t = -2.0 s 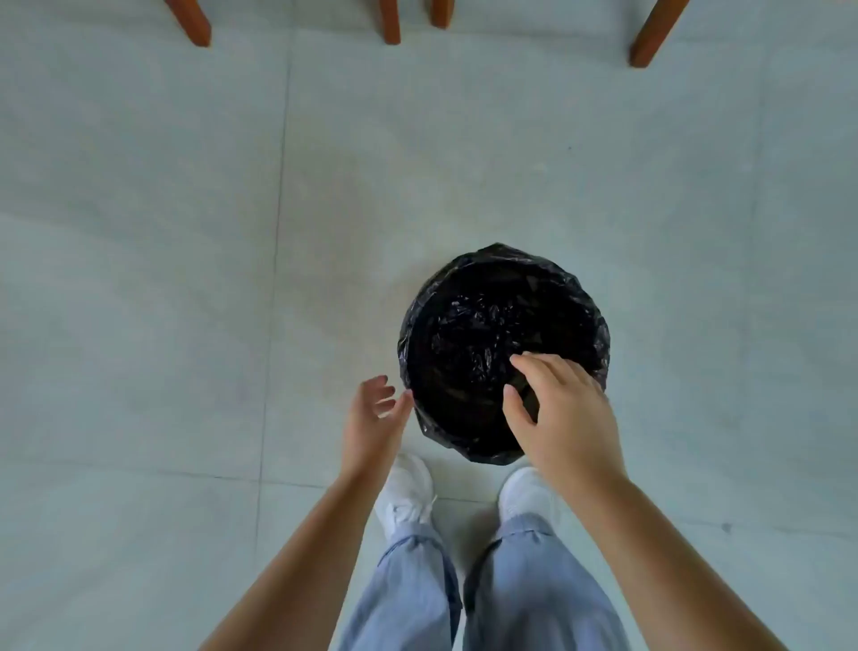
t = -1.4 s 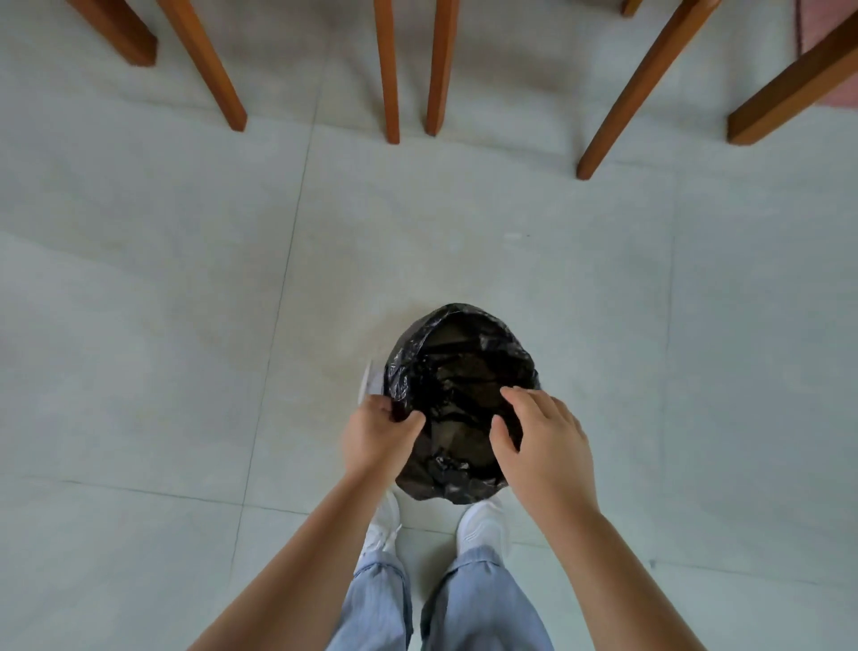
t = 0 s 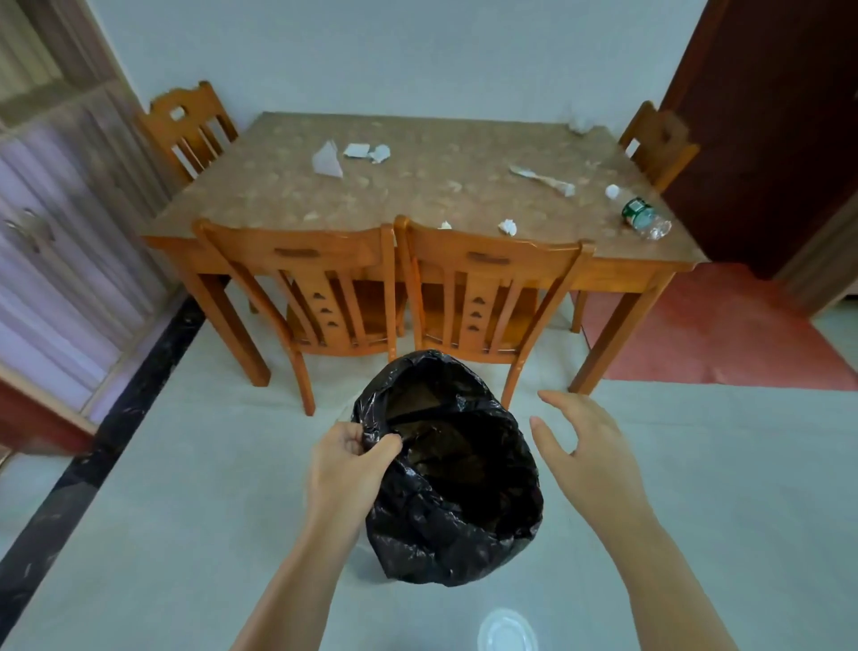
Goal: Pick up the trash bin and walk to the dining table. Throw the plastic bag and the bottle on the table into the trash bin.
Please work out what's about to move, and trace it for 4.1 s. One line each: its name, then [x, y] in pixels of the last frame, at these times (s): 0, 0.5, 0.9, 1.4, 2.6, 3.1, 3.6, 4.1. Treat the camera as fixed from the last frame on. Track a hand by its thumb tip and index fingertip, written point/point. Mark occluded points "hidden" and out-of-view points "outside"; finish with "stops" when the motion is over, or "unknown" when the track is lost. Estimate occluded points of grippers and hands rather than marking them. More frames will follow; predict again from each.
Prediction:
trash bin with black liner: [446, 466] [528, 445] [732, 418] [832, 341] outside [763, 38] [692, 25] [660, 38]
left hand: [397, 435]/[379, 442] [495, 414]/[475, 414] [700, 375]/[684, 373] [803, 307]/[785, 304] outside/[857, 64] [758, 30]/[752, 33] [677, 31]/[678, 34] [646, 51]/[653, 51]
right hand: [532, 416]/[534, 389] [651, 453]/[657, 426] outside outside outside [794, 48]/[789, 40] [689, 56]/[681, 51] [617, 88]/[608, 86]

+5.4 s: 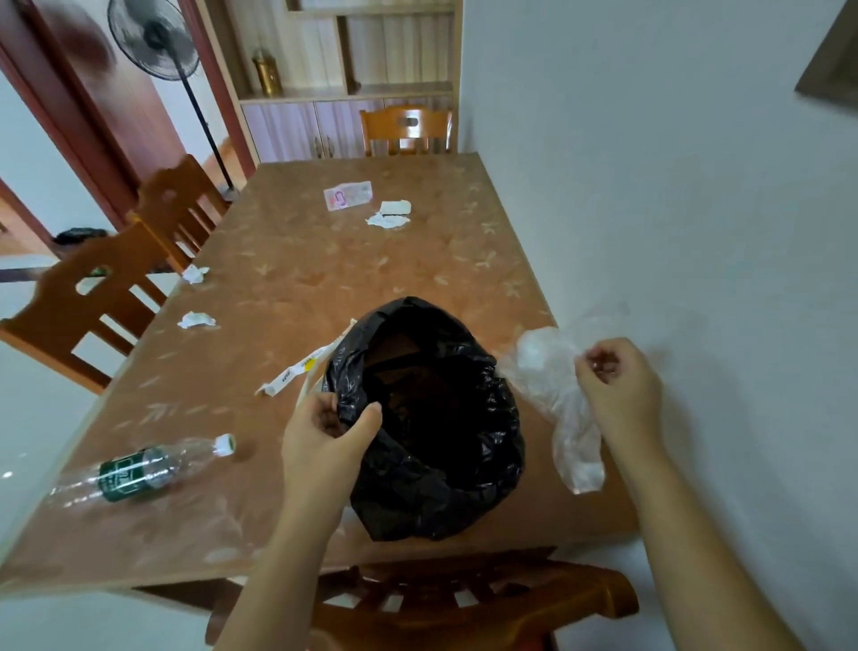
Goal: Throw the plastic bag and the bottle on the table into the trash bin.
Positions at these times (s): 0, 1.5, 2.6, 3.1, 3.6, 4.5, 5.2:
trash bin with black liner: [421, 419] outside outside outside outside outside outside
thin clear plastic bag: [560, 392] outside outside outside hidden hidden hidden
plastic bottle with green label: [145, 471] [145, 471] [180, 457] [143, 405] [12, 459] [192, 261] [192, 261]
left hand: [376, 400]/[355, 413] outside outside outside outside outside outside
right hand: [579, 358]/[584, 355] [5, 580]/outside [139, 478]/[162, 435] [27, 436]/[57, 393] outside outside [13, 279]/[31, 267]

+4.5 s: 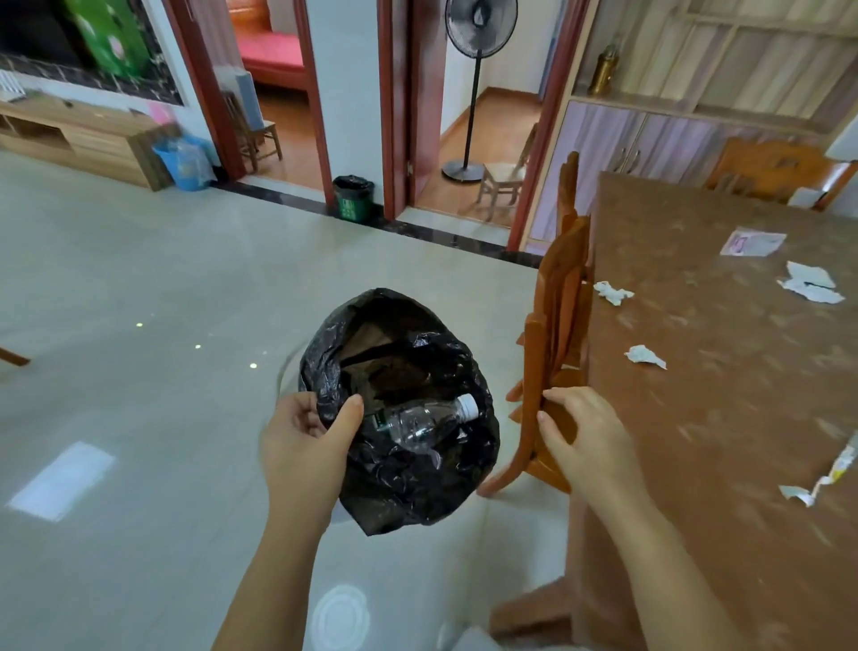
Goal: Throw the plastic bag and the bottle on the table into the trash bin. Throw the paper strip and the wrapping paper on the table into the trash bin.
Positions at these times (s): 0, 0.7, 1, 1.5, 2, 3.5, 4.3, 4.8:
trash bin with black liner: [398, 409] [550, 192] [635, 203] [755, 219] [804, 274] [783, 269] [787, 269] [773, 256]
long white and yellow paper strip: [831, 472] [831, 472] [831, 472] [831, 472] [831, 472] [804, 364] [739, 400] [704, 372]
left hand: [353, 394]/[332, 402] [516, 173]/[502, 179] unknown
right hand: [539, 411]/[541, 390] [653, 301]/[663, 290] unknown

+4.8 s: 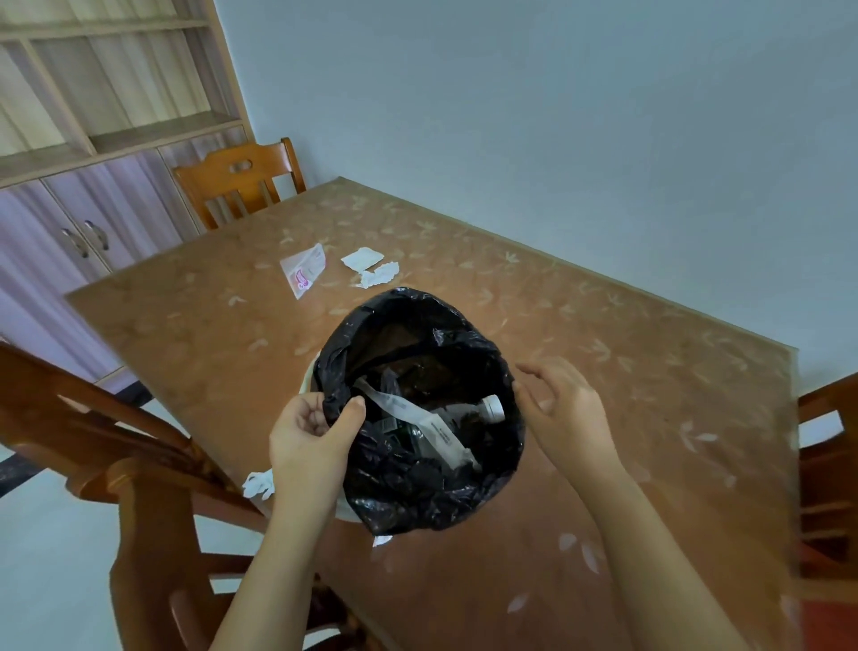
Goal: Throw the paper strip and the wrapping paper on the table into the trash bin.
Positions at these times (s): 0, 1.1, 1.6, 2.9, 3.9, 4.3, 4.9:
trash bin with black liner: [418, 409] [181, 397] [265, 354] [216, 330] [150, 322] [141, 323] [163, 309]
small crumpled white paper piece: [382, 540] [382, 540] [382, 540] [274, 335] hidden hidden hidden
crumpled white tissue: [259, 485] [259, 485] [259, 485] [259, 485] [259, 485] [270, 457] [253, 336]
left hand: [356, 395]/[336, 416] [123, 380]/[122, 380] [230, 340]/[218, 338] [200, 305]/[188, 305] [115, 304]/[103, 306] [107, 306]/[93, 312] [140, 286]/[124, 293]
right hand: [518, 380]/[516, 363] [360, 549]/[374, 529] [383, 516]/[395, 510] [281, 342]/[268, 333] [282, 469]/[290, 469] [292, 463]/[279, 458] [279, 345]/[265, 342]

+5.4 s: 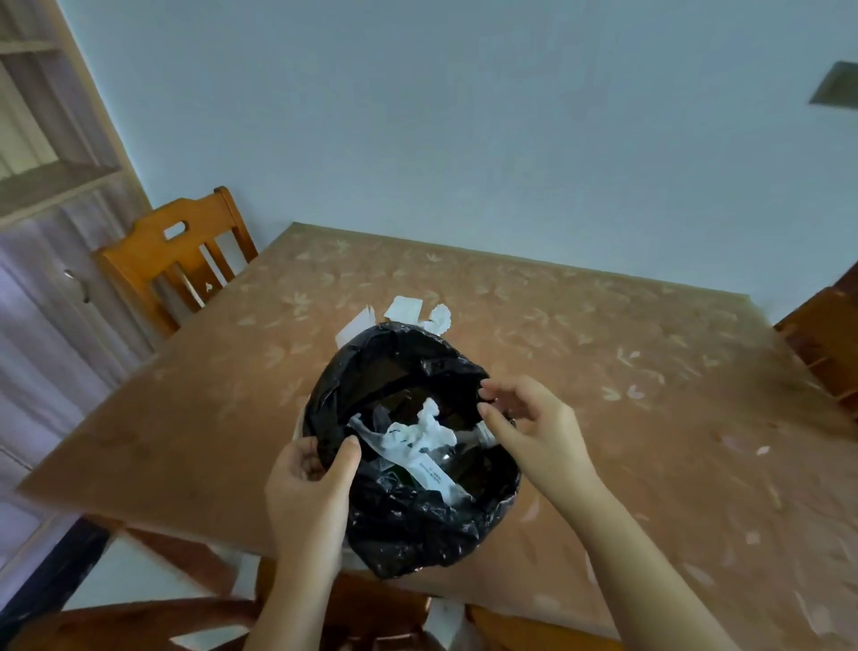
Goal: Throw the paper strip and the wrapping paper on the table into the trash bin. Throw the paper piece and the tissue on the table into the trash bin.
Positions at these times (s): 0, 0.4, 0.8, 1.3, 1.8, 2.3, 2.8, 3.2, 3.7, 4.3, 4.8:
trash bin with black liner: [412, 447] [275, 446] [82, 481] outside outside outside outside [111, 249] [210, 232] [220, 239] [184, 251]
translucent wrapper with pink print: [355, 326] [355, 326] [355, 326] [355, 326] [355, 326] [355, 326] [355, 326] [355, 326] [355, 326] [347, 329] [300, 283]
left hand: [350, 434]/[340, 449] [217, 442]/[199, 458] outside outside outside outside outside [90, 233]/[94, 240] [194, 220]/[188, 224] [203, 227]/[194, 228] [165, 236]/[155, 234]
right hand: [480, 408]/[476, 388] [440, 481]/[450, 457] [367, 536]/[380, 497] outside/[80, 628] outside outside [142, 367]/[164, 354] [231, 352]/[251, 345] [348, 348]/[363, 342] [363, 351]/[362, 352] [319, 315]/[317, 312]

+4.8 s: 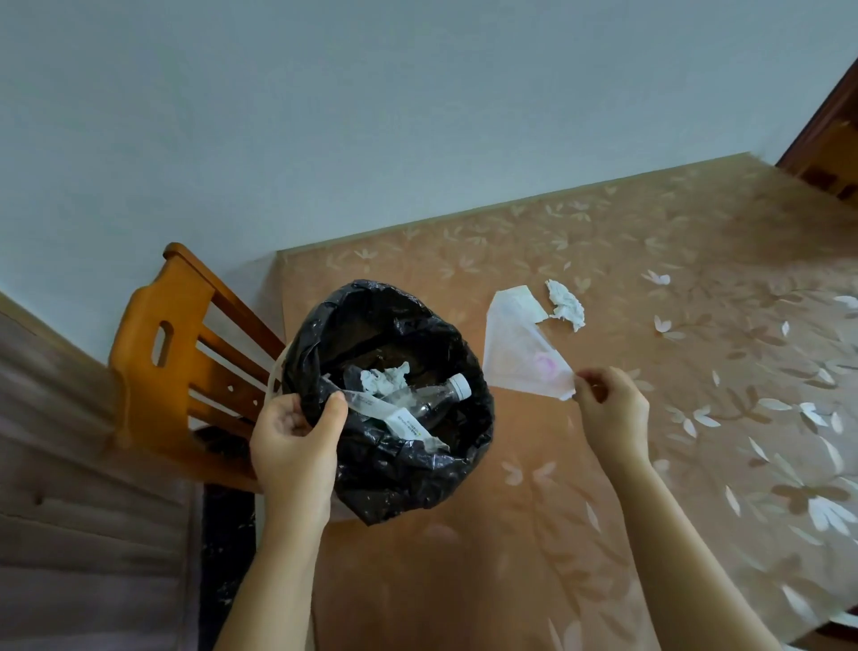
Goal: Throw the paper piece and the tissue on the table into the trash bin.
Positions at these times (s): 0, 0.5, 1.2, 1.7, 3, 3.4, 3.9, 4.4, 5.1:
trash bin with black liner: [386, 400] [375, 425] [397, 403] [454, 308] [447, 260] [424, 315] [410, 406] [393, 423] [410, 294]
translucent wrapper with pink print: [523, 352] [403, 390] [379, 400] stops
elongated crumpled white tissue: [566, 305] [566, 305] [566, 305] [566, 305] [574, 313] [560, 300] [455, 343] [392, 374] [392, 374]
left hand: [334, 390]/[322, 398] [323, 413]/[310, 420] [348, 388]/[333, 398] [416, 295]/[402, 303] [416, 254]/[399, 260] [381, 310]/[376, 316] [358, 397]/[348, 405] [339, 410]/[326, 424] [372, 281]/[360, 294]
right hand: [582, 382]/[574, 380] [499, 380]/[489, 382] [511, 375]/[497, 368] [585, 342]/[576, 335] [577, 321]/[574, 319] [566, 317]/[563, 313] [475, 364]/[466, 359] [455, 361]/[436, 349] [528, 322]/[527, 315]

